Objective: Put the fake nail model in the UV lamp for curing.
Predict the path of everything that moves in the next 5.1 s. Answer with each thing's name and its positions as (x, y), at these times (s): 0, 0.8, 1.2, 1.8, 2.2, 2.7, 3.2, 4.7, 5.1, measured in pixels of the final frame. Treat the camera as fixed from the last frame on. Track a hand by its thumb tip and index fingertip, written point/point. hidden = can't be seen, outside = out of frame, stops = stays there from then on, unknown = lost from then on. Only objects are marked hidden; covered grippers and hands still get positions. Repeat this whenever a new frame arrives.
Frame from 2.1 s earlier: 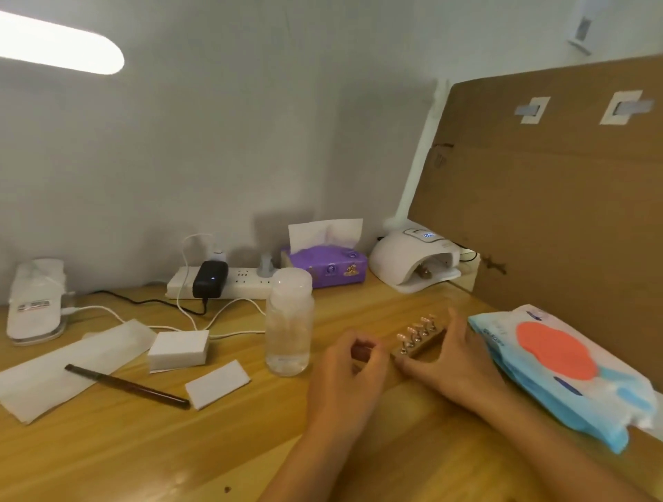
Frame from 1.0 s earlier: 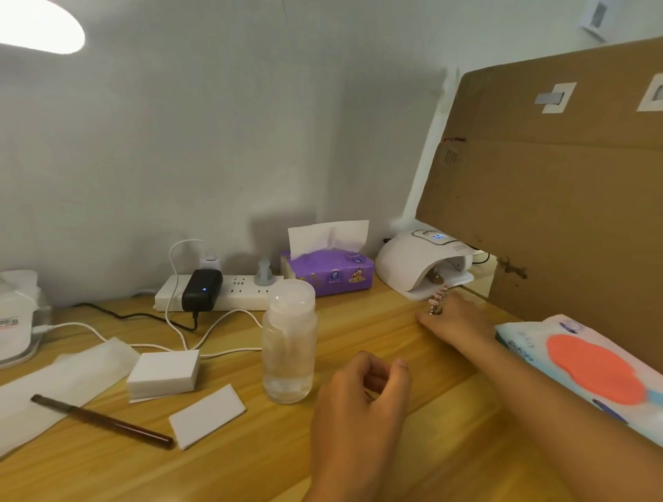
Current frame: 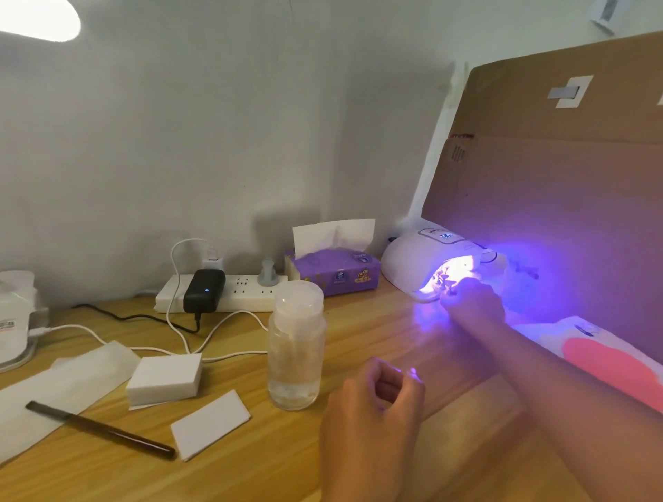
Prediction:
wooden stand with fake nails: hidden hidden hidden hidden (448, 279) (457, 296) (460, 288) hidden hidden
left hand: (421, 372)/(411, 393) (415, 339)/(400, 359) (414, 337)/(400, 355) (418, 340)/(405, 356) (421, 341)/(404, 356) (420, 346)/(404, 363) (415, 341)/(400, 357) unknown
right hand: (446, 292)/(454, 300) (479, 277)/(476, 261) (422, 246)/(431, 239) (454, 271)/(466, 255) (441, 280)/(460, 280) (448, 295)/(465, 302) (453, 299)/(468, 302) outside outside

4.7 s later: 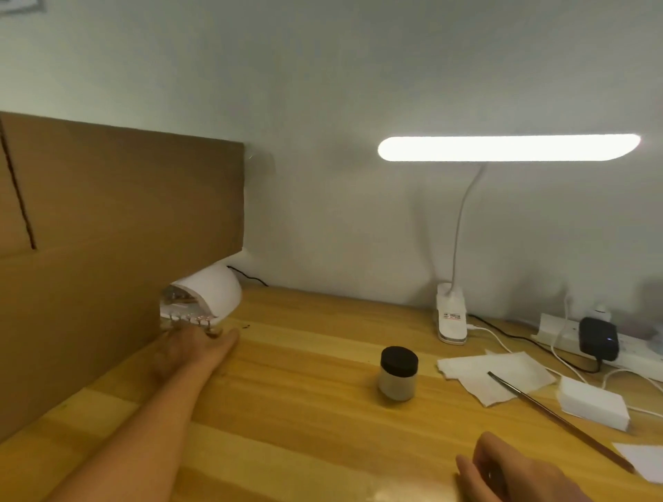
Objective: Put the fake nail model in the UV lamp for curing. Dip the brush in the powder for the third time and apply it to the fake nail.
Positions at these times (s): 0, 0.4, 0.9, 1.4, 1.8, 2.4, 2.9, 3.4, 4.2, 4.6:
wooden stand with pink fake nails: (190, 326) (190, 325) (230, 393) (493, 451) (500, 441) (477, 434) (502, 443) (503, 435) (509, 431) (513, 428)
brown nail brush: (559, 420) (559, 420) (559, 420) (559, 420) (549, 414) (561, 383) (554, 430) (562, 420) (534, 406) (536, 405)
small frosted powder jar: (398, 382) (398, 382) (398, 382) (398, 382) (398, 382) (398, 382) (398, 382) (397, 381) (461, 436) (475, 446)
black jar lid: (399, 360) (399, 360) (399, 360) (399, 360) (399, 360) (399, 360) (399, 360) (398, 359) (496, 435) (510, 442)
pink fake nail on metal peg: hidden hidden (229, 408) (462, 437) (470, 419) (483, 443) (490, 399) (475, 401) hidden hidden
pink fake nail on metal peg: hidden hidden (230, 392) (472, 433) (480, 422) (478, 427) (492, 412) (486, 413) hidden hidden
left hand: (237, 329)/(189, 334) (221, 324)/(197, 342) (248, 414)/(234, 422) (459, 444)/(455, 425) (465, 434)/(459, 417) (508, 486)/(460, 454) (459, 427)/(456, 409) (416, 392)/(377, 342) (506, 468)/(472, 401) (507, 481)/(494, 408)
right hand: (442, 431)/(462, 446) (443, 426)/(457, 440) (461, 440)/(475, 453) (565, 413)/(560, 399) (545, 414)/(552, 413) (568, 400)/(569, 407) (532, 435)/(532, 430) (519, 463)/(545, 415) (482, 465)/(507, 402) (501, 473)/(514, 400)

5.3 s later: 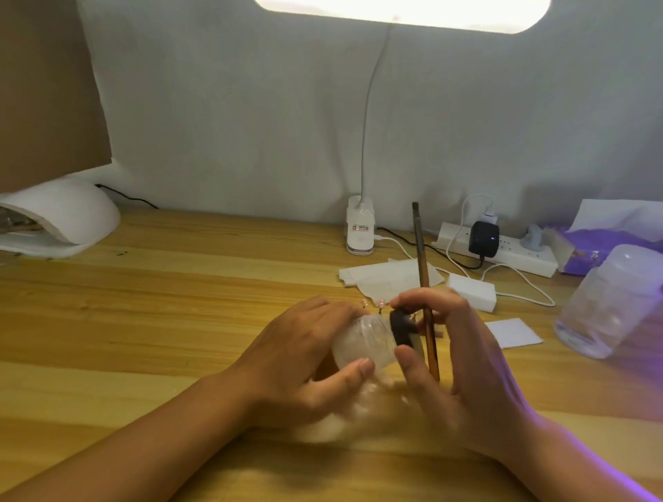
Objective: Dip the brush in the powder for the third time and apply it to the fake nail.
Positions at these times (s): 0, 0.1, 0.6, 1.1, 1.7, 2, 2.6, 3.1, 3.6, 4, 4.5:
wooden stand with pink fake nails: (390, 321) (390, 321) (390, 321) (390, 321) (390, 321) (390, 321) (390, 321) (390, 321) (385, 326) (377, 335) (382, 333)
brown nail brush: (426, 293) (453, 279) (498, 280) (442, 310) (416, 331) (415, 334) (450, 327) (444, 297) (435, 304) (428, 309) (431, 308)
small frosted powder jar: (364, 345) (356, 334) (340, 307) (342, 313) (354, 330) (353, 330) (308, 288) (304, 288) (299, 283) stops
black jar lid: (405, 332) (430, 310) (461, 321) stops
pink fake nail on metal peg: hidden (370, 308) (370, 308) (370, 308) (370, 308) (370, 308) (370, 308) (370, 308) (351, 304) (340, 318) (342, 327)
pink fake nail on metal peg: hidden (374, 307) (374, 307) (374, 307) (374, 307) (374, 307) (374, 307) (374, 307) (370, 312) (361, 325) (365, 319)
left hand: (376, 362)/(375, 320) (368, 353)/(365, 314) (362, 331)/(337, 288) (365, 344)/(342, 285) (374, 361)/(358, 301) (374, 360)/(357, 301) (330, 299)/(310, 269) (324, 310)/(310, 270) (362, 342)/(365, 299) (355, 335)/(356, 321) (353, 341)/(351, 337)
right hand: (393, 347)/(402, 298) (424, 322)/(425, 286) (484, 307)/(478, 286) (420, 315)/(425, 286) (395, 336)/(387, 316) (397, 335)/(389, 320) (427, 319)/(420, 306) (408, 330)/(421, 285) (410, 346)/(413, 292) (400, 349)/(403, 296) (404, 343)/(409, 296)

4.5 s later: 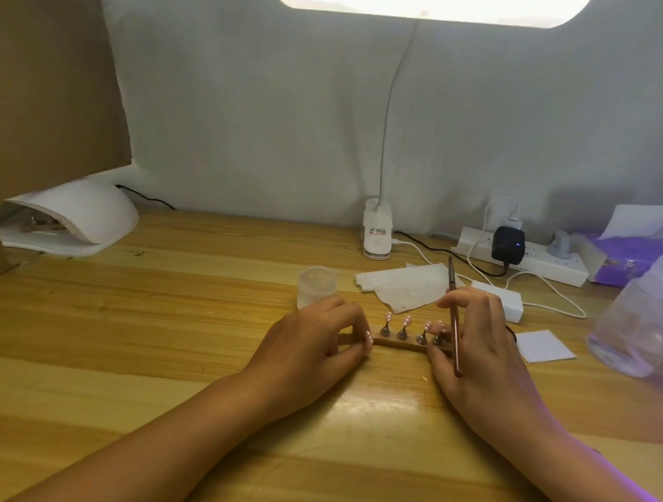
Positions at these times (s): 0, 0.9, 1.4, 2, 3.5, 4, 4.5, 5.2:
brown nail brush: (455, 317) (492, 366) (478, 372) (486, 371) (485, 370) (487, 374) (479, 381) (479, 388)
pink fake nail on metal peg: (368, 338) (372, 349) (372, 352) stops
left hand: (372, 349)/(370, 345) (372, 358)/(375, 349) (375, 360)/(375, 352) stops
right hand: (425, 352)/(431, 304) (415, 331)/(423, 340) (398, 340)/(411, 350) (401, 347)/(416, 357) (404, 348)/(419, 358) (404, 352)/(419, 357) (393, 358)/(406, 350) (391, 368)/(404, 359)

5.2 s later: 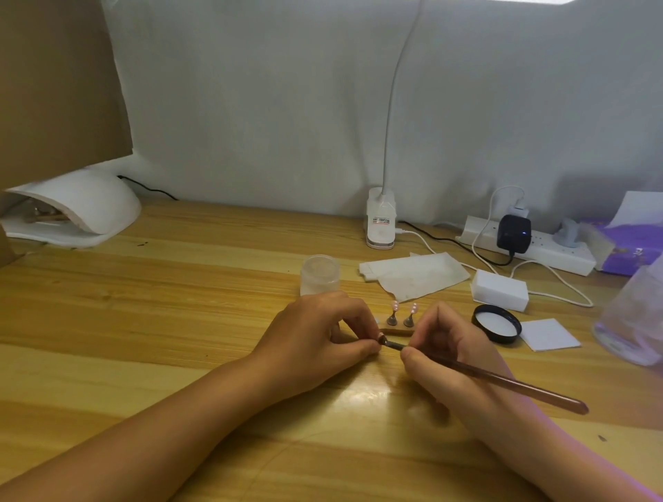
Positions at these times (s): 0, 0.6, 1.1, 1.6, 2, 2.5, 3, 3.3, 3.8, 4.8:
brown nail brush: (484, 375) (491, 371) (487, 359) (495, 362) (495, 363) (493, 367) (490, 361) (482, 363) (504, 374) (420, 389)
left hand: (380, 349)/(380, 343) (380, 349)/(380, 342) (380, 351)/(375, 337) (382, 350)/(376, 339) (381, 349)/(376, 340) (382, 349)/(377, 339) (380, 348)/(380, 339) (379, 349)/(377, 338) (381, 343)/(381, 336) (388, 344)/(392, 334)
right hand: (395, 355)/(408, 347) (397, 357)/(412, 349) (403, 327)/(418, 340) (404, 332)/(422, 341) (406, 338)/(422, 343) (405, 343)/(420, 345) (405, 340)/(419, 348) (398, 331)/(411, 338) (425, 312)/(425, 311) (384, 359)/(391, 320)

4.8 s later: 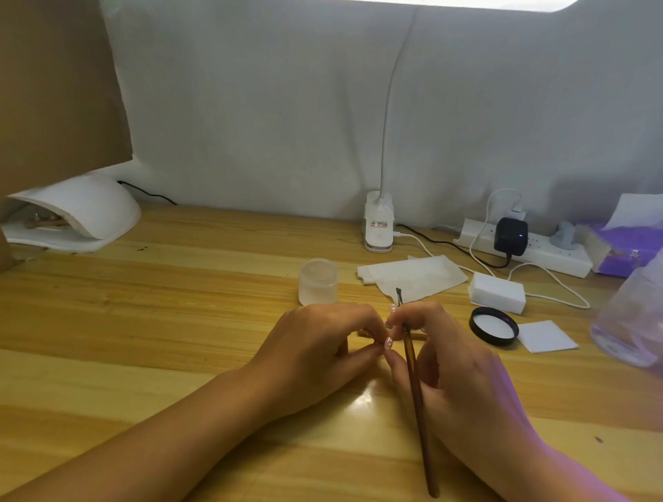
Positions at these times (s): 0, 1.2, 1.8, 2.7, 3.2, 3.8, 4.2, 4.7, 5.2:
wooden stand with pink fake nails: hidden (414, 339) (416, 336) (400, 319) stops
brown nail brush: (416, 391) (423, 379) (420, 367) (407, 378) (411, 376) (458, 392) (458, 343) (451, 344) (484, 382)
small frosted powder jar: (318, 282) (318, 282) (318, 282) (322, 285) (322, 289) (359, 313) (368, 321) (369, 323) (324, 283)
pink fake nail on metal peg: (387, 343) (394, 341) (388, 337) (367, 302) stops
pink fake nail on metal peg: (393, 312) (405, 336) (400, 334) (389, 350) stops
left hand: (385, 347)/(389, 337) (385, 349)/(391, 311) (382, 343)/(383, 308) (336, 292)/(333, 262) (342, 303)/(315, 272) (383, 338)/(355, 287) (387, 351)/(361, 289) (383, 351)/(361, 291) (350, 295)/(313, 258)
right hand: (381, 362)/(388, 323) (396, 357)/(397, 311) (408, 348)/(404, 308) (390, 361)/(384, 317) (371, 380)/(389, 314) (406, 349)/(395, 332) (405, 337)/(413, 319) (403, 340)/(407, 322) (423, 322)/(437, 314)

